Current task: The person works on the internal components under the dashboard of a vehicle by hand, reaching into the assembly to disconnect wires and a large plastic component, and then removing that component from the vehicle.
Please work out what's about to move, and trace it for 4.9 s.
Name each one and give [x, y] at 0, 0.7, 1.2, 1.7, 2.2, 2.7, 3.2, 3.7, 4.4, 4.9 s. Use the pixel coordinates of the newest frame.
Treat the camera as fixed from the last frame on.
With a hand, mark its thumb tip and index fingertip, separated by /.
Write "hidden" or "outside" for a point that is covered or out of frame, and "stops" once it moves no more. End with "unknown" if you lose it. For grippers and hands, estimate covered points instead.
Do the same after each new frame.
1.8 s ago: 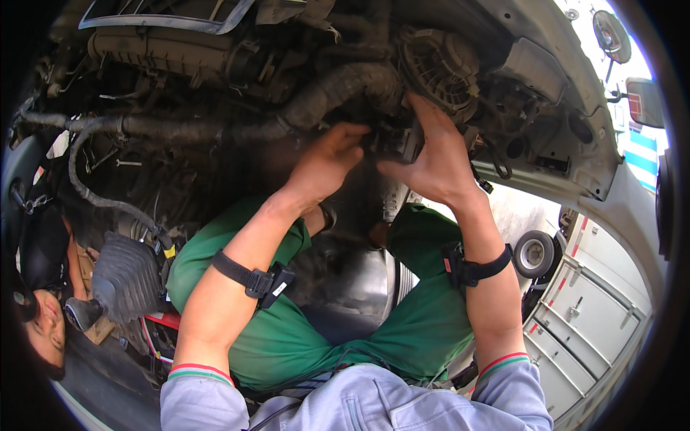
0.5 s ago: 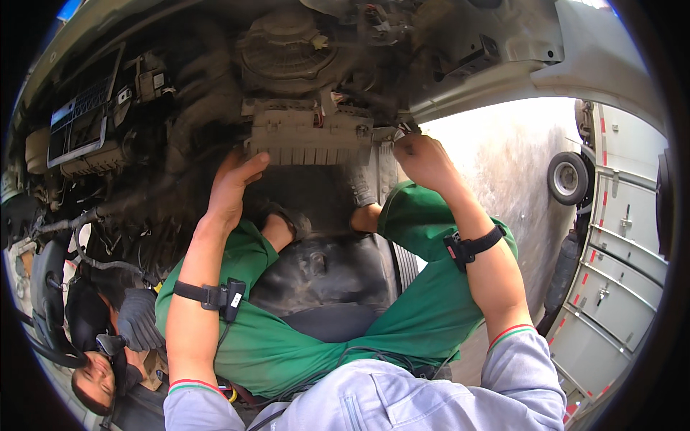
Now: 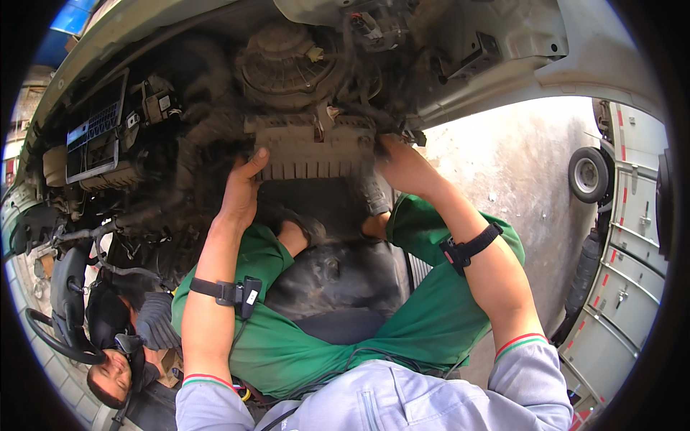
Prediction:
dusty plastic fuse box: [313, 147] [317, 138] [299, 109] [300, 107] [307, 102] [281, 89] [266, 89] [196, 101] [197, 93] [251, 54]
left hand: [264, 150]/[265, 141] [237, 132]/[261, 132] [182, 117]/[237, 118] [182, 117]/[231, 122] [186, 115]/[235, 119] [174, 120]/[219, 115] [195, 135]/[219, 120] [154, 136]/[173, 114] [163, 141]/[173, 123] [172, 131]/[182, 125]
right hand: [381, 161]/[380, 134] [400, 132]/[402, 134] [415, 78]/[413, 75] [423, 59]/[415, 84] [425, 64]/[426, 88] [423, 33]/[398, 42] [426, 33]/[409, 37] [430, 32]/[400, 33] [426, 37]/[397, 35] [423, 45]/[384, 45]

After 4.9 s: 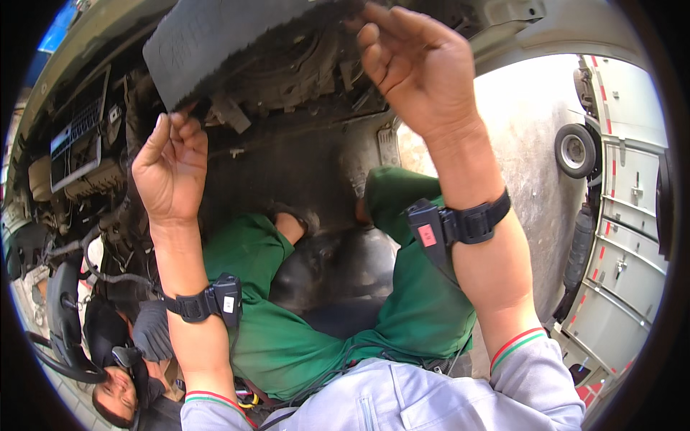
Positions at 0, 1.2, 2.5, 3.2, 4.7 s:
dusty plastic fuse box: [237, 38] [289, 122] [245, 75] hidden outside
left hand: [158, 125]/[169, 117] [196, 126]/[223, 112] [134, 108]/[176, 84] [215, 146]/[222, 146] [303, 235]/[300, 223]
right hand: [402, 18]/[364, 22] [368, 72]/[352, 79] outside outside outside

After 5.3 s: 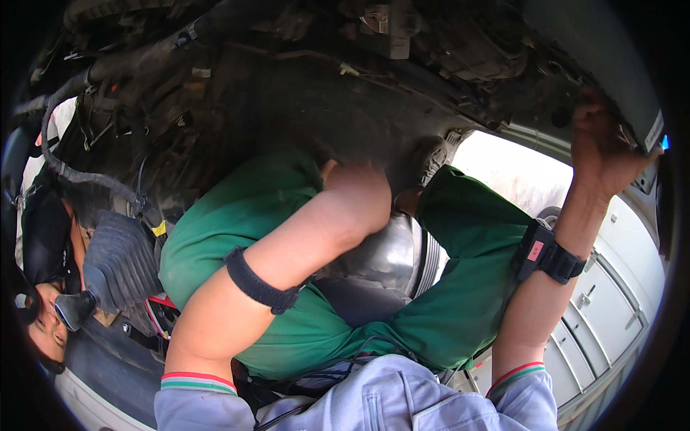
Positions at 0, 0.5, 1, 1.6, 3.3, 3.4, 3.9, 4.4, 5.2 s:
dusty plastic fuse box: [604, 59] [608, 75] hidden hidden hidden hidden hidden hidden [576, 60]
left hand: [378, 205]/[366, 184] [345, 117]/[355, 84] [344, 112]/[347, 77] [331, 155]/[317, 140] [354, 142]/[351, 130] [338, 126]/[335, 115] [239, 48]/[232, 36] [232, 58]/[219, 50] [353, 193]/[343, 162]

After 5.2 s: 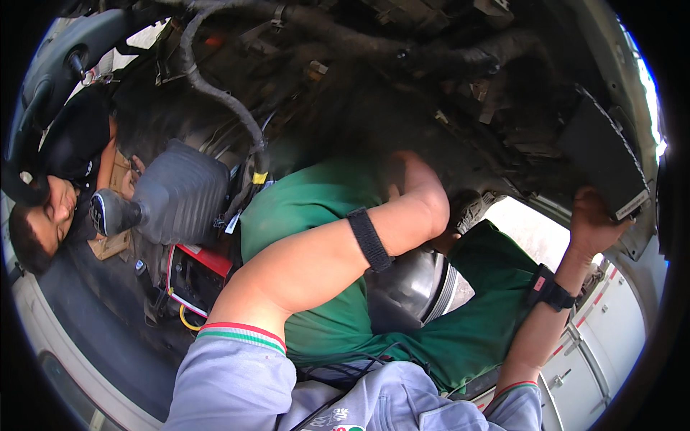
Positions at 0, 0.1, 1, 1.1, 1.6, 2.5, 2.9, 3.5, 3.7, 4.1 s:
dusty plastic fuse box: [602, 153] [605, 162] [536, 164] [531, 163] [492, 168] [523, 168] stops
left hand: [417, 213]/[414, 187] [420, 207]/[420, 186] [494, 112]/[473, 108] [496, 117]/[477, 112] [495, 130]/[478, 125] [453, 163]/[456, 161] [445, 167]/[449, 168] stops
right hand: [632, 221]/[623, 183] [630, 223]/[621, 186] [575, 214]/[559, 188] [567, 211]/[549, 188] [518, 218]/[509, 202] [560, 120]/[577, 116] [543, 102]/[570, 103] [539, 95]/[569, 95] stops

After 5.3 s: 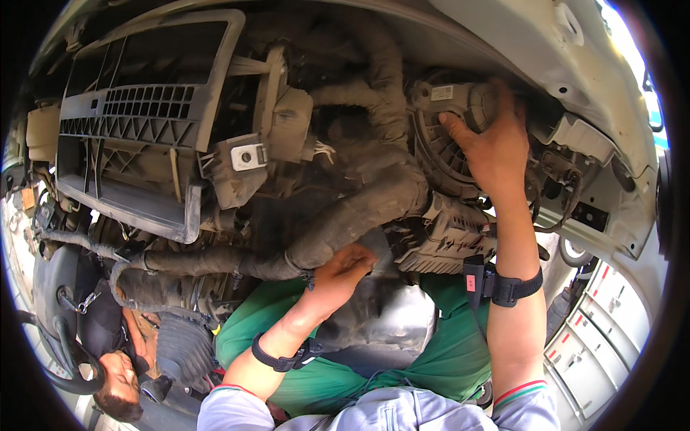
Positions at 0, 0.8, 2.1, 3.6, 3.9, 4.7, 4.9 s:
left hand: [366, 265]/[373, 261] [373, 265]/[377, 261] [414, 306]/[413, 302] [409, 316]/[407, 310] [408, 309]/[405, 300] [263, 235]/[323, 212] [288, 249]/[339, 230]
right hand: [451, 119]/[496, 82] [452, 114]/[496, 80] [462, 90]/[486, 52] [446, 105]/[450, 84] [449, 106]/[437, 97] [444, 105]/[478, 65] [444, 103]/[479, 65]

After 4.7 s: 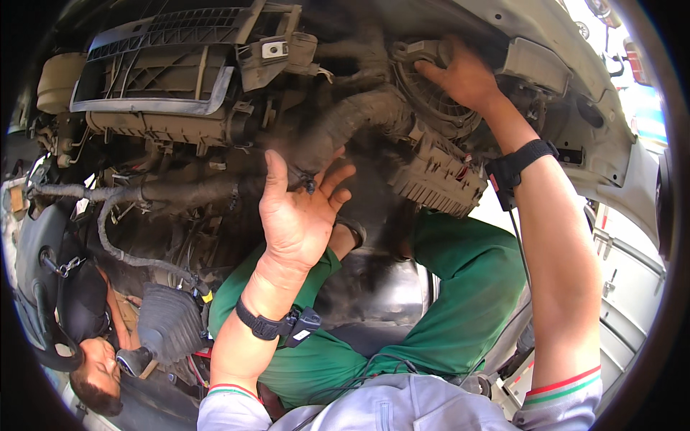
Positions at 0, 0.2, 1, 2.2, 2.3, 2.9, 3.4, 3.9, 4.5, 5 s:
dusty plastic fuse box: [440, 176] [440, 176] [440, 176] [440, 176] [440, 176] [440, 176] [440, 176] [423, 161] [412, 150] [419, 163]
left hand: [269, 153]/[324, 141] [293, 163]/[338, 158] [316, 167]/[354, 198] [245, 187]/[270, 199] [246, 187]/[270, 199] [243, 179]/[264, 194] [215, 201]/[234, 210] [218, 326]/[229, 323] [228, 314]/[233, 311] [228, 316]/[232, 312]
right hand: [423, 67]/[451, 39] [423, 66]/[451, 39] [430, 65]/[456, 37] [426, 64]/[447, 36] [427, 64]/[447, 36] [425, 65]/[455, 42] [418, 204]/[433, 167] [454, 207]/[477, 174] [438, 200]/[467, 155] [441, 214]/[476, 168]

